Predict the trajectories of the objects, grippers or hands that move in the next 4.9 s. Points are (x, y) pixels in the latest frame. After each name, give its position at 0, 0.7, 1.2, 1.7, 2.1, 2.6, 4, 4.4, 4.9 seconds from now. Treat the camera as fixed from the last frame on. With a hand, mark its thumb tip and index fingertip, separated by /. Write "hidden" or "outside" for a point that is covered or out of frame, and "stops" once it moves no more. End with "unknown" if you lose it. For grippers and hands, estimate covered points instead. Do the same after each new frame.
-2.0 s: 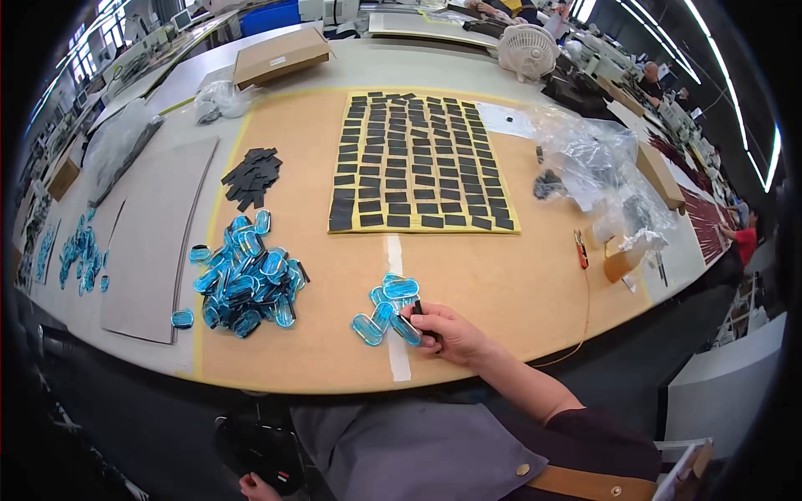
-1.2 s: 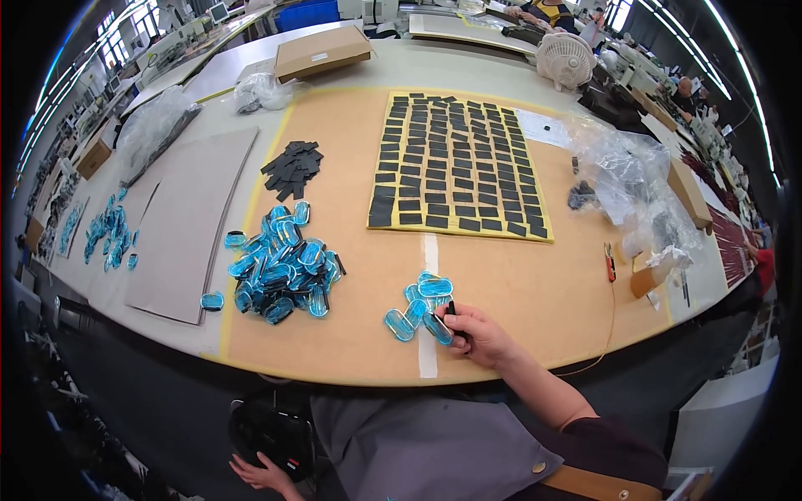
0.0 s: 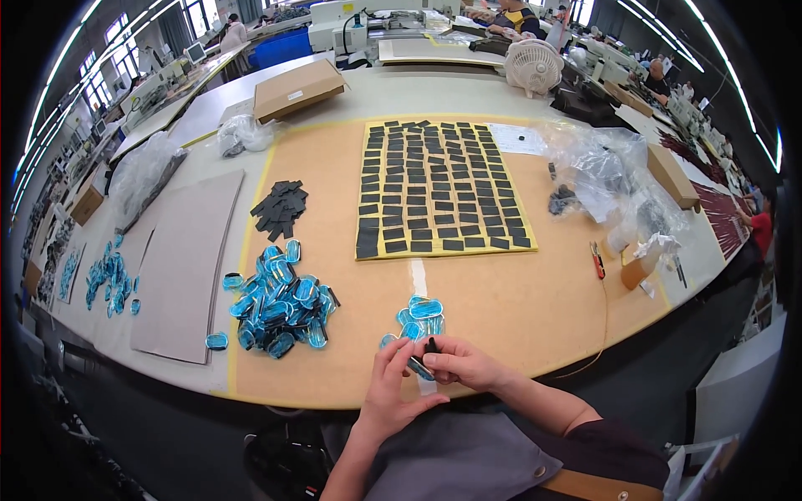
bunch of black strips: (434, 348) (443, 359) (462, 360) (464, 338) (417, 341) (418, 345) hidden hidden (435, 356)
blue oval metal buckle: (420, 367) (415, 370) (342, 356) hidden hidden hidden hidden hidden hidden
blue oval metal buckle: (317, 333) (317, 333) (317, 333) (337, 338) (352, 341) (396, 358) (428, 359) (430, 355) (439, 382)
left hand: (437, 385)/(412, 342) (405, 377)/(418, 350) (315, 349)/(351, 322) (339, 335)/(322, 337) (340, 345)/(347, 357) (382, 360)/(395, 373) (415, 383)/(412, 383) (417, 378)/(414, 378) (429, 396)/(435, 384)
right hand: (428, 357)/(413, 356) (431, 371)/(421, 363) (460, 378)/(455, 375) (463, 340)/(452, 334) (408, 343)/(409, 358) (403, 353)/(402, 356) (436, 348)/(436, 352) (446, 337)/(432, 349) (431, 358)/(428, 357)

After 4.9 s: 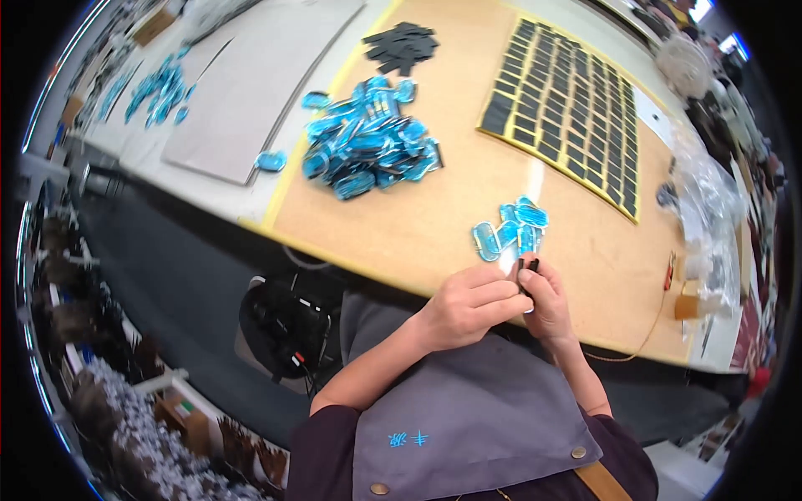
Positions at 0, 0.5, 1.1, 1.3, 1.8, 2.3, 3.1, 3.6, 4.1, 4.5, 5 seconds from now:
bunch of black strips: (529, 271) (577, 244) (548, 256) (545, 251) (551, 249) (540, 229) (564, 225) (549, 241) (552, 237) (553, 249) (538, 242)
blue oval metal buckle: (526, 302) (537, 253) hidden hidden hidden hidden hidden hidden hidden hidden hidden
blue oval metal buckle: hidden hidden hidden hidden (480, 155) (480, 155) (480, 155) (495, 164) (530, 224) (532, 243) (521, 242)
blue oval metal buckle: hidden hidden hidden hidden hidden (509, 223) (491, 245) (491, 245) hidden hidden hidden
left hand: (509, 311)/(527, 303) (526, 269)/(535, 254) (436, 168)/(430, 153) (440, 157)/(436, 147) (502, 214)/(504, 210) (524, 218)/(525, 217) (489, 193)/(477, 169) (482, 164)/(472, 160) (523, 218)/(530, 211) (528, 235)/(536, 222) (532, 287)/(555, 285)
right hand: (523, 270)/(521, 267) (580, 228)/(575, 233) (543, 248)/(533, 244) (539, 246)/(530, 245) (534, 245)/(529, 241) (522, 225)/(520, 225) (567, 207)/(558, 203) (558, 209)/(541, 225) (539, 226)/(530, 229) (546, 233)/(543, 238) (532, 217)/(529, 231)

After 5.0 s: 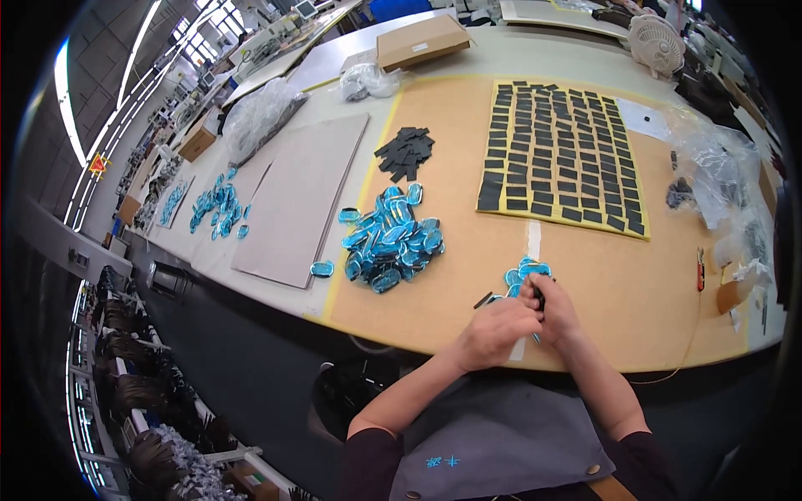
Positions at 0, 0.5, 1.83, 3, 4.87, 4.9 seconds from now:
bunch of black strips: (539, 296) (555, 284) (541, 296) (556, 288) hidden hidden
blue oval metal buckle: (431, 240) (437, 233) (519, 292) (505, 302) hidden hidden
left hand: (527, 336)/(542, 329) (448, 239)/(437, 234) (516, 287)/(522, 276) (427, 231)/(418, 229) (522, 325)/(525, 322) (523, 330)/(526, 327)
right hand: (528, 276)/(528, 289) (554, 264)/(542, 257) (530, 284)/(526, 290) (551, 268)/(546, 265) (547, 291)/(536, 282) (549, 289)/(539, 280)

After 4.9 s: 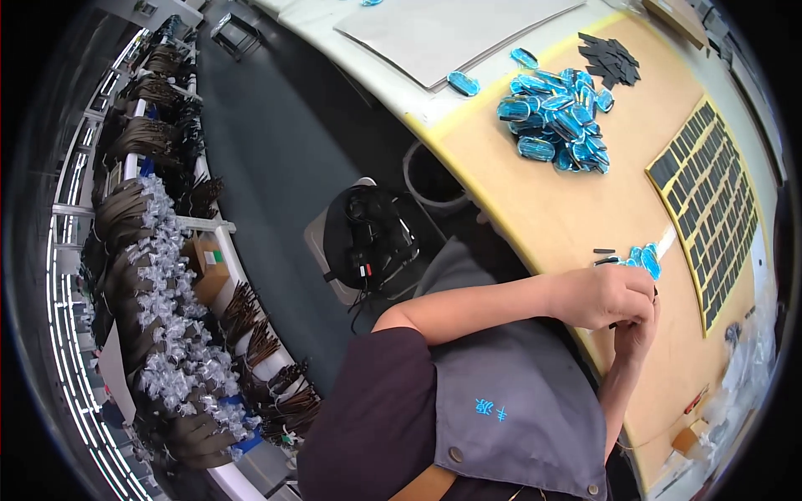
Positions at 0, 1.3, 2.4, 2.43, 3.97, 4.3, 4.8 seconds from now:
bunch of black strips: hidden (659, 303) (625, 299) (624, 299) (621, 307) (643, 312) (633, 323)
blue oval metal buckle: hidden hidden (605, 238) (605, 239) (592, 298) (622, 295) (604, 315)
thin black strip: (606, 261) (606, 261) (616, 291) (615, 293) hidden hidden hidden
left hand: (634, 320)/(643, 323) (595, 166)/(597, 155) (596, 223)/(602, 227) (597, 226)/(603, 229) (617, 280)/(608, 301) (626, 282)/(610, 297) (609, 305)/(595, 300)
right hand: (647, 295)/(643, 278) (680, 288)/(665, 279) (626, 299)/(629, 289) (625, 300)/(627, 291) (609, 308)/(623, 300) (633, 302)/(628, 302) (615, 327)/(610, 323)

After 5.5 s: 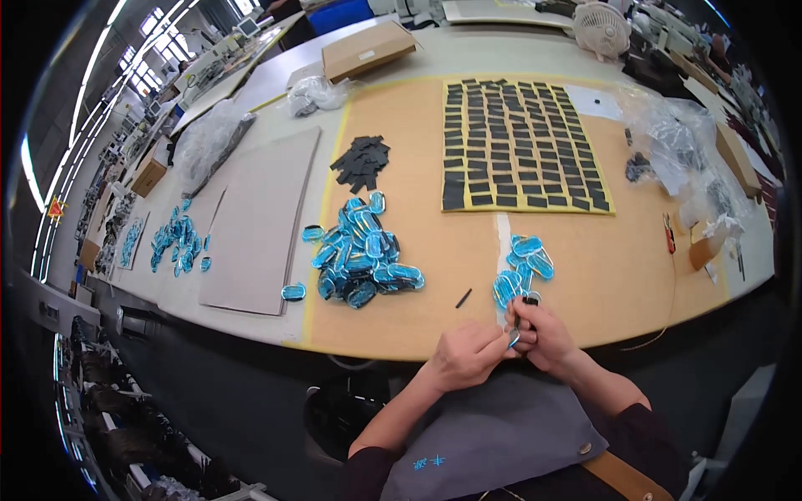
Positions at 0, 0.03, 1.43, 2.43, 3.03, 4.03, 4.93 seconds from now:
bunch of black strips: (528, 313) (526, 306) (524, 307) (555, 275) (461, 296) (486, 289) (499, 304)
blue oval metal buckle: (514, 336) (517, 353) hidden hidden hidden hidden hidden
blue oval metal buckle: hidden hidden hidden hidden hidden (451, 300) (475, 294)
left hand: (509, 354)/(505, 344) (513, 361)/(510, 350) (496, 312)/(502, 284) (524, 353)/(545, 347) (408, 277)/(407, 267) (455, 287)/(453, 284) (469, 305)/(467, 280)
right hand: (521, 298)/(520, 309) (526, 289)/(524, 301) (510, 297)/(507, 301) (544, 250)/(541, 258) (466, 307)/(470, 294) (465, 291)/(469, 295) (476, 317)/(477, 317)

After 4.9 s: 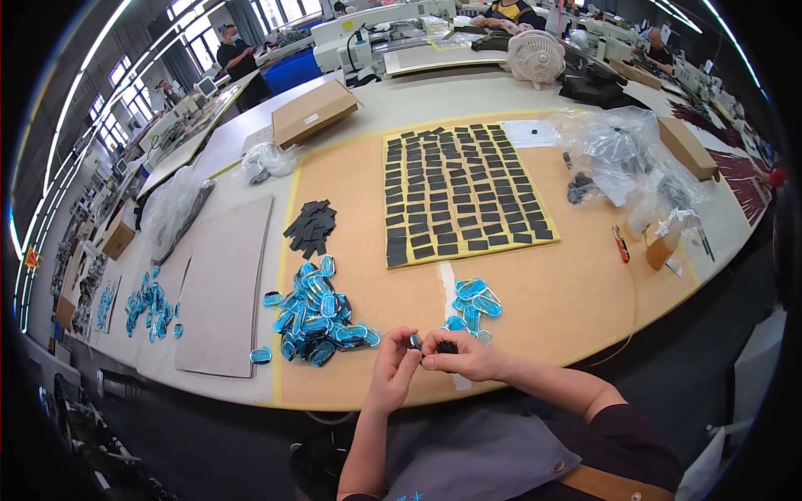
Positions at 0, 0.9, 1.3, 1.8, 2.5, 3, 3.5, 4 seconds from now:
bunch of black strips: (446, 348) (476, 292) (482, 312) (468, 326) (458, 321) (460, 326) (459, 331) (465, 324)
blue oval metal buckle: (415, 343) (429, 380) (414, 332) stops
blue oval metal buckle: hidden hidden hidden hidden hidden (431, 330) (431, 331) (450, 340)
left hand: (418, 353)/(413, 330) (432, 368)/(438, 360) (380, 337)/(380, 325) (362, 337)/(358, 332) (436, 333)/(435, 329) (432, 338)/(434, 335) (433, 335)/(433, 337) (443, 342)/(444, 330)
right hand: (425, 363)/(427, 363) (469, 301)/(477, 295) (475, 307)/(476, 311) (464, 327)/(458, 324) (437, 326)/(440, 332) (440, 332)/(440, 331) (441, 336)/(441, 332) (449, 323)/(449, 331)

